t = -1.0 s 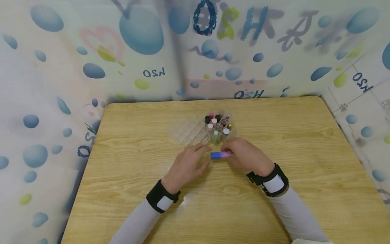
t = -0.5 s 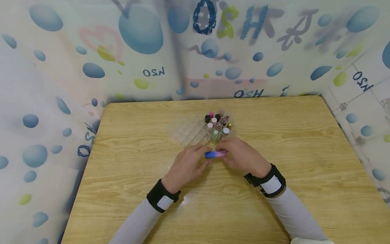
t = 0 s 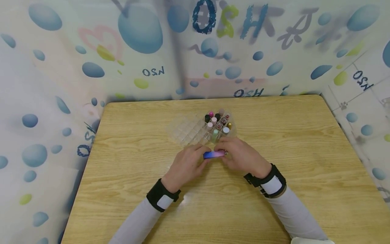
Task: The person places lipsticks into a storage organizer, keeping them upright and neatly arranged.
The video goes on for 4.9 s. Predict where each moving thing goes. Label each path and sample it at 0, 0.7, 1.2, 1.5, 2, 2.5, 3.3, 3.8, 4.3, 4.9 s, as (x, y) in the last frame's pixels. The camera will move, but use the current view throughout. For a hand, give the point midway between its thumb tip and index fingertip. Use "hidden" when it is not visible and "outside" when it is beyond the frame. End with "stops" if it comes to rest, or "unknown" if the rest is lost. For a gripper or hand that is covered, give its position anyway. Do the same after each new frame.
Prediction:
blue and pink gradient lipstick: (215, 155) (213, 155) (212, 156) (212, 153) (212, 149) (212, 142) (202, 122) (199, 116) (198, 111) (198, 112)
left hand: (206, 157) (207, 158) (208, 159) (206, 156) (192, 143) (180, 136) stops
right hand: (214, 157) (209, 157) (207, 155) (209, 152) (211, 148) (211, 141) (198, 118) (195, 111) (194, 106) (194, 105)

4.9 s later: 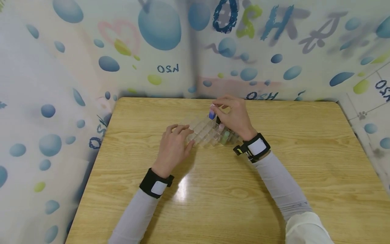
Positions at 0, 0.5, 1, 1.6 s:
blue and pink gradient lipstick: (212, 113) (212, 112) (211, 117) (211, 121)
right hand: (208, 105) (208, 105) (207, 110) (207, 114)

